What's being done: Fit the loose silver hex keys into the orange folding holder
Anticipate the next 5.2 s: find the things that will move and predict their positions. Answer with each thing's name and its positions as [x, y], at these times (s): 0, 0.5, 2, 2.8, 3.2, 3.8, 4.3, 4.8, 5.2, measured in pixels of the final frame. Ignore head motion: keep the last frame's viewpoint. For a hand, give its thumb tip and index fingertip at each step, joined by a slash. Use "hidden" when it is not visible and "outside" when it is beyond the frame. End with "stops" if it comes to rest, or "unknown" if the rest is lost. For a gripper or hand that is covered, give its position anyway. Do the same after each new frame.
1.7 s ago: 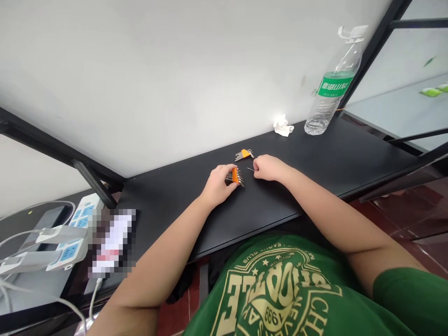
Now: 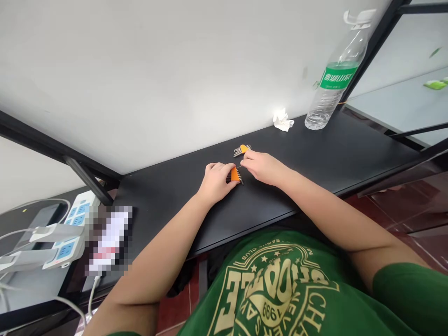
orange hex key holder: [235, 175] [237, 177] [230, 170] [232, 171] [231, 170] [234, 171] [224, 167] stops
bunch of large silver hex keys: hidden hidden [237, 170] [240, 170] [239, 167] [242, 169] [239, 160] [249, 162] [250, 165]
left hand: [236, 181]/[237, 168] [239, 182]/[238, 170] [234, 177]/[229, 165] [237, 178]/[232, 167] [238, 177]/[232, 166] [242, 180]/[236, 167] [231, 173]/[225, 164] stops
right hand: [249, 165]/[246, 172] [242, 169]/[238, 173] [243, 170]/[243, 173] [243, 171]/[236, 171] [241, 172]/[244, 171] [246, 168]/[252, 171] [245, 153]/[251, 161] [252, 155]/[260, 162] [255, 159]/[265, 162]

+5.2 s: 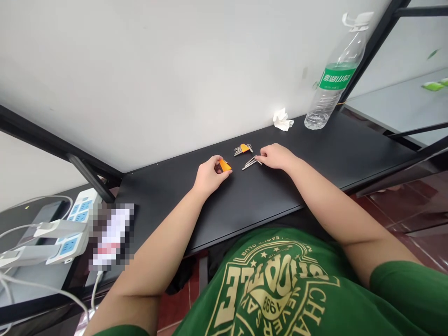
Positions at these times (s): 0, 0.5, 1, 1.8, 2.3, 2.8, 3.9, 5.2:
orange hex key holder: [225, 165] [226, 166] [236, 172] [241, 172] [231, 169] stops
bunch of small silver hex keys: hidden hidden hidden [244, 168] [244, 157] [248, 155] stops
left hand: [230, 172]/[225, 163] [232, 173]/[226, 163] [241, 179]/[238, 167] [243, 178]/[241, 165] [238, 174]/[232, 167] [237, 174]/[232, 167] [237, 175]/[232, 168] [234, 175]/[231, 161]
right hand: [256, 157]/[265, 161] [258, 163]/[256, 162] [239, 168]/[237, 170] [241, 167]/[248, 171] [247, 152]/[252, 159] [248, 149]/[255, 154] [257, 151]/[258, 153] [259, 152]/[254, 155]

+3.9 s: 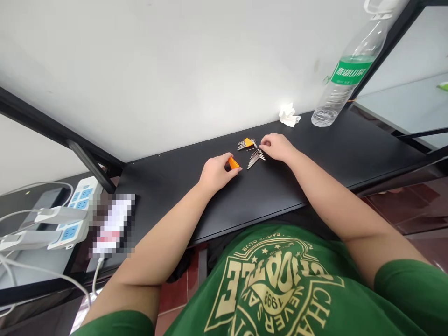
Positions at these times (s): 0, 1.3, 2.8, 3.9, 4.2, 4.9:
right hand: [260, 147]/[261, 148] [262, 147]/[257, 151] [253, 160]/[252, 164] [257, 166]/[257, 166] [251, 163]/[249, 168] [250, 163]/[253, 163]

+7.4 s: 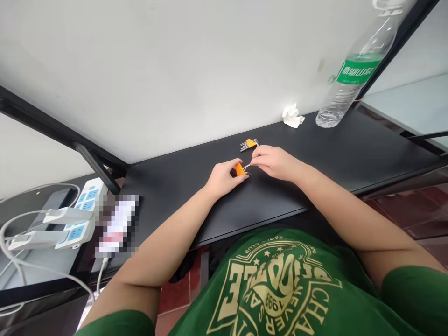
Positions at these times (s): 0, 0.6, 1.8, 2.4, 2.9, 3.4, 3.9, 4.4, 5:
silver hex key: hidden hidden hidden hidden hidden [256, 160] [257, 164] [245, 164] [246, 165]
right hand: [257, 163]/[252, 171] [247, 167]/[248, 172] [257, 163]/[255, 168] [253, 164]/[249, 170] [250, 173]/[248, 176] [261, 160]/[260, 162] [265, 168]/[266, 169] [254, 165]/[252, 169] [256, 165]/[251, 169]

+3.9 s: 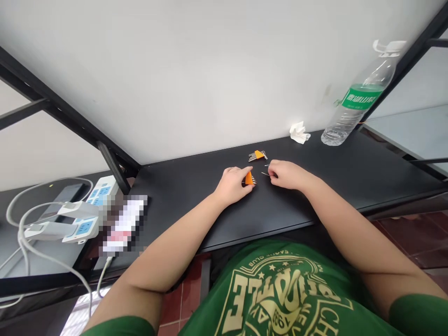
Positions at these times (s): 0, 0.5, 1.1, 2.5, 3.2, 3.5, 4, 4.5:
silver hex key: [265, 174] [255, 172] [256, 174] hidden hidden hidden hidden hidden
small silver hex key: hidden hidden hidden [269, 167] [255, 171] stops
right hand: [274, 178]/[275, 179] [264, 175]/[261, 178] [266, 174]/[261, 177] [277, 168]/[276, 171] [263, 172]/[264, 175] [263, 171]/[262, 176] [261, 173]/[258, 178] [260, 173]/[257, 177]

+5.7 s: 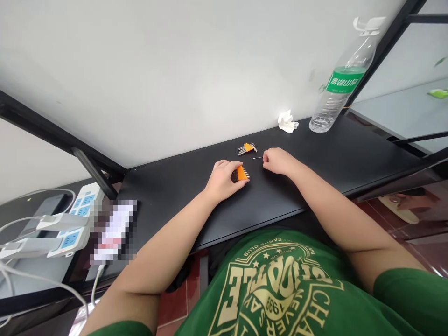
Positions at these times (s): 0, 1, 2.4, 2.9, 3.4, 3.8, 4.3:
orange hex key holder: [242, 174] [240, 171] [245, 174] [220, 161] [217, 158] stops
orange holder with silver hex keys: [248, 147] [248, 147] [248, 147] [247, 148] [245, 171] [240, 175] [241, 171]
thin silver hex key: [258, 158] [246, 165] hidden hidden hidden hidden hidden
left hand: [246, 180]/[242, 165] [242, 178]/[239, 165] [248, 182]/[247, 169] [221, 165]/[219, 151] [247, 182]/[242, 170] [242, 182]/[240, 173] [244, 179]/[242, 174]
right hand: [266, 164]/[266, 165] [255, 166]/[255, 170] [245, 175]/[249, 176] [251, 152]/[252, 146] [251, 177]/[251, 171] [249, 179]/[247, 175] [251, 172]/[248, 176]

